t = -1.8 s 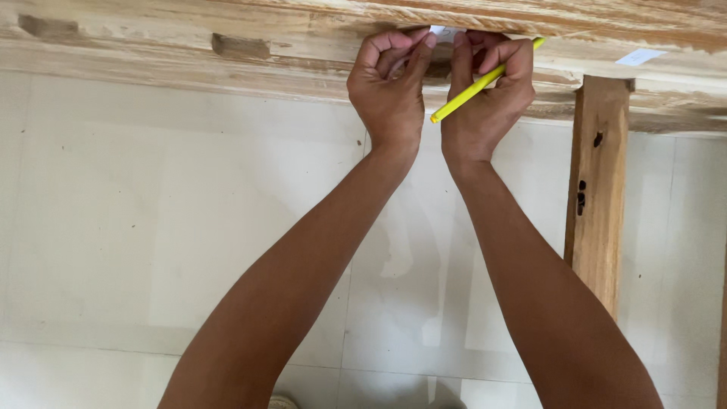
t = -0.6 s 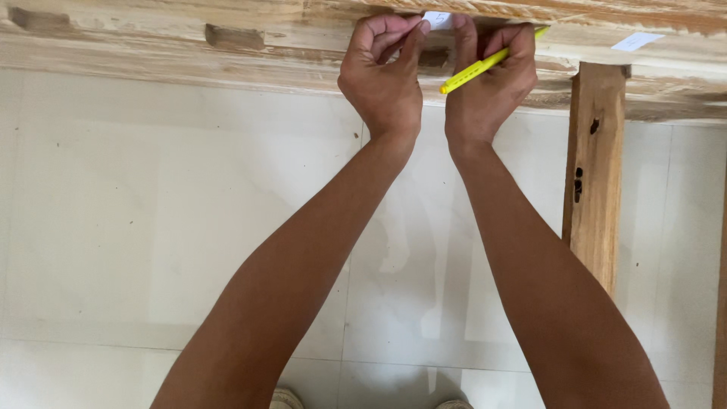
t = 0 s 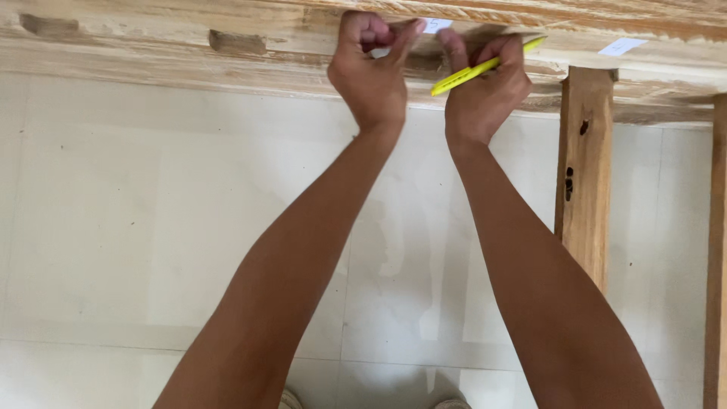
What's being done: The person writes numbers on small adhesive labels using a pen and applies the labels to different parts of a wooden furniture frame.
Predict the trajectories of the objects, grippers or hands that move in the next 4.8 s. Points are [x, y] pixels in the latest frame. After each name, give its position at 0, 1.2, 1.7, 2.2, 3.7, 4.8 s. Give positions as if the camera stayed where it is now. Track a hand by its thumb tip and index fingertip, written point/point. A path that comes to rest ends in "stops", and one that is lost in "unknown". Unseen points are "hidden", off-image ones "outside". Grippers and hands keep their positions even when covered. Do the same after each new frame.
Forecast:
yellow pen: [486, 67] outside outside outside outside [661, 402]
yellow-backed label sheet: hidden outside outside [502, 218] [600, 388] [560, 395]
left hand: [420, 21]/[386, 34] [527, 270]/[532, 248] [642, 277]/[631, 257] [488, 301]/[490, 288] [613, 357]/[643, 329] [556, 349]/[585, 358]
right hand: [443, 28]/[480, 63] outside outside outside [659, 363]/[707, 387] [617, 366]/[612, 356]

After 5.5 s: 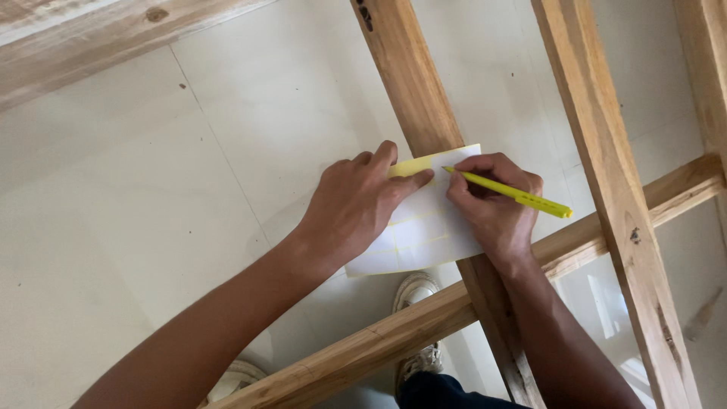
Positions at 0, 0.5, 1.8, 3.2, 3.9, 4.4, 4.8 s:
yellow pen: [509, 192] [510, 185] [512, 180] [487, 232] [499, 269] [524, 243] [530, 246]
yellow-backed label sheet: [418, 214] [419, 212] [412, 221] [396, 232] [401, 241] [395, 243] [328, 211]
small white label numbered 6: hidden hidden [422, 177] [425, 181] [444, 201] [457, 189] [472, 185]
small white label numbered 7: hidden hidden [448, 166] [452, 160] [452, 166] [453, 171] [448, 181]
left hand: [393, 183]/[422, 178] [395, 186]/[422, 177] [375, 199]/[411, 192] [395, 194]/[411, 181] [411, 219]/[431, 209] [381, 212]/[401, 193] [326, 195]/[319, 174]
right hand: [455, 177]/[461, 172] [455, 172]/[460, 170] [457, 170]/[460, 167] [445, 195]/[455, 180] [446, 221]/[454, 213] [471, 194]/[480, 189] [490, 194]/[499, 195]

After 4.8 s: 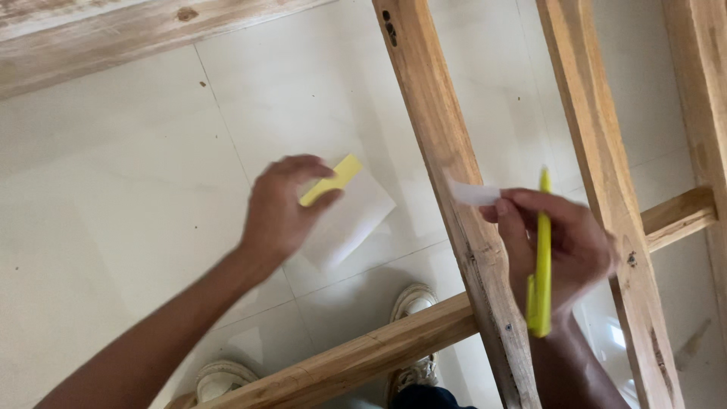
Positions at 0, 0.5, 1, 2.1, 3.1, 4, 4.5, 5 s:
yellow pen: [542, 254] [449, 292] [467, 189] [461, 155] stops
yellow-backed label sheet: [344, 211] [290, 201] stops
small white label numbered 6: [485, 195] [420, 228] [346, 197] [383, 238] [396, 236] [390, 211] [396, 203] [397, 199]
small white label numbered 7: [461, 191] [422, 201] [358, 166] [408, 225] [420, 229] [427, 217] [430, 211] [435, 207]
left hand: [340, 196]/[335, 176] [403, 209]/[403, 222] [338, 169]/[346, 179] [382, 220]/[379, 225] [382, 218]/[377, 233] [393, 217]/[396, 207] [396, 210]/[400, 196] [395, 209]/[397, 198]
right hand: [502, 205]/[512, 206] [421, 256]/[427, 263] [478, 179]/[466, 152] [396, 248]/[398, 197] [404, 223]/[404, 228] [409, 219]/[418, 213] [406, 214]/[422, 206] [405, 209]/[427, 203]

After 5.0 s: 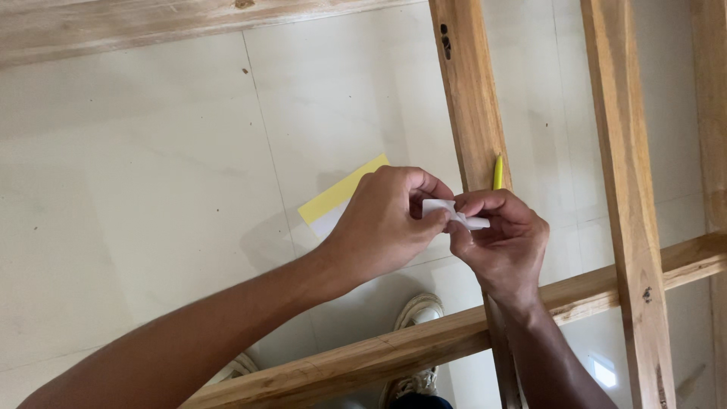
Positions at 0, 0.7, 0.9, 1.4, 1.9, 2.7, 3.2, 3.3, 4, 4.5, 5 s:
small white label numbered 6: [437, 209] [436, 205] [438, 206] [431, 199] [404, 172] [66, 85] [41, 59] [39, 40] outside outside outside
small white label numbered 7: [474, 222] [477, 223] [475, 217] [467, 208] [468, 196] [292, 167] outside outside outside outside outside
left hand: [442, 219]/[443, 208] [445, 213]/[445, 204] [441, 218]/[444, 196] [441, 213]/[440, 185] [410, 199]/[409, 147] [86, 110]/outside [54, 87]/outside [50, 72]/outside outside outside outside
right hand: [443, 220]/[466, 217] [445, 218]/[469, 216] [448, 219]/[469, 211] [446, 210]/[464, 199] [448, 212]/[470, 183] [301, 203]/[290, 155] [55, 44]/[39, 37] [43, 28]/[32, 27] outside outside outside

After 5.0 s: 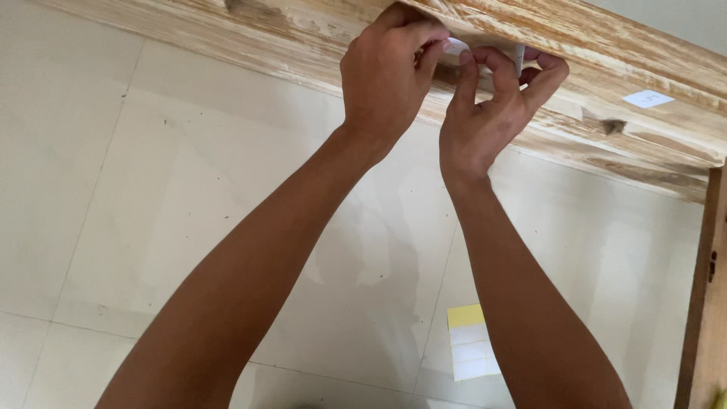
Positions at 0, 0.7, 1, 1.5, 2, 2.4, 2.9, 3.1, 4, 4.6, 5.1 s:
small white label numbered 7: [519, 60] [518, 58] [520, 60] [543, 79] [554, 136] [564, 182] [575, 239] [611, 266] [347, 227] [270, 89] outside
left hand: [438, 40]/[443, 44] [438, 40]/[440, 43] [436, 43]/[443, 43] [443, 38]/[443, 45] [436, 41]/[414, 44] [436, 51]/[407, 43] [437, 46]/[410, 39] [416, 91]/[398, 70] [317, 281]/[320, 237] [234, 100]/[241, 98] outside
right hand: [479, 52]/[472, 57] [480, 47]/[472, 52] [480, 46]/[472, 53] [479, 34]/[525, 75] [464, 54]/[526, 72] [470, 75]/[537, 80] [566, 269]/[601, 210] [608, 310]/[620, 243] [363, 226]/[361, 215] [266, 88]/[278, 75] outside/[290, 10]

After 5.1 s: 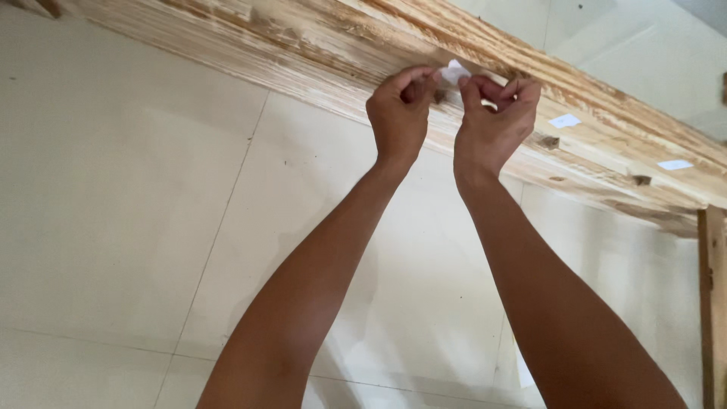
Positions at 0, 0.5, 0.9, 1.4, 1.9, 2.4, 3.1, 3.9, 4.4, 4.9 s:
small white label numbered 7: [454, 73] [441, 60] [442, 60] [441, 61] [443, 60] [446, 54] [442, 57] [442, 57] [442, 57] hidden
left hand: [437, 76]/[437, 75] [425, 65]/[429, 63] [427, 63]/[428, 64] [427, 63]/[430, 67] [427, 63]/[428, 64] [424, 62]/[426, 67] [376, 81]/[379, 80] [356, 116]/[358, 118] [370, 130]/[377, 134] [466, 239]/[471, 234]
right hand: [464, 81]/[502, 100] [455, 67]/[485, 94] [457, 66]/[483, 93] [460, 64]/[477, 95] [451, 66]/[466, 101] [430, 50]/[436, 89] [419, 69]/[426, 113] [434, 71]/[452, 115] [437, 113]/[448, 129] [620, 365]/[618, 348]

